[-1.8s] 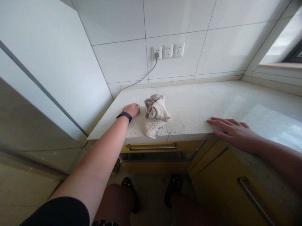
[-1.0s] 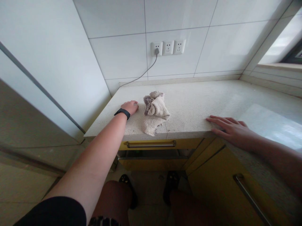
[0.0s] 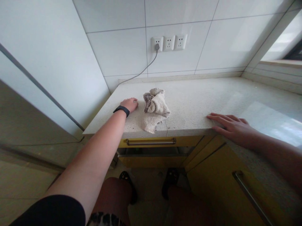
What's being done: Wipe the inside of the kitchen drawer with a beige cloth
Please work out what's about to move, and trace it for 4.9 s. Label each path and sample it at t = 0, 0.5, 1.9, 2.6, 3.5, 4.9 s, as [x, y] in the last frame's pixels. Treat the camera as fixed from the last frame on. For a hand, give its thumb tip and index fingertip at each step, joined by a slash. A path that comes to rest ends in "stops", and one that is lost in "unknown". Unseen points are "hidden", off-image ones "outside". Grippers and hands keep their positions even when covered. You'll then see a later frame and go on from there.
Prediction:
right hand: [212, 126]/[207, 117] [212, 126]/[207, 117] [210, 129]/[205, 117] [209, 131]/[205, 117] stops

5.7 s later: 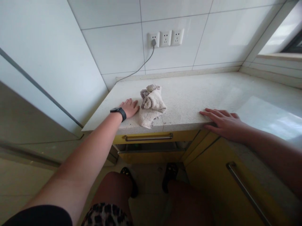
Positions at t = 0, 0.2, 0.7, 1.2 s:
left hand: [138, 107]/[136, 102] [137, 127]/[140, 119] [147, 147]/[150, 138] [146, 150]/[146, 147]

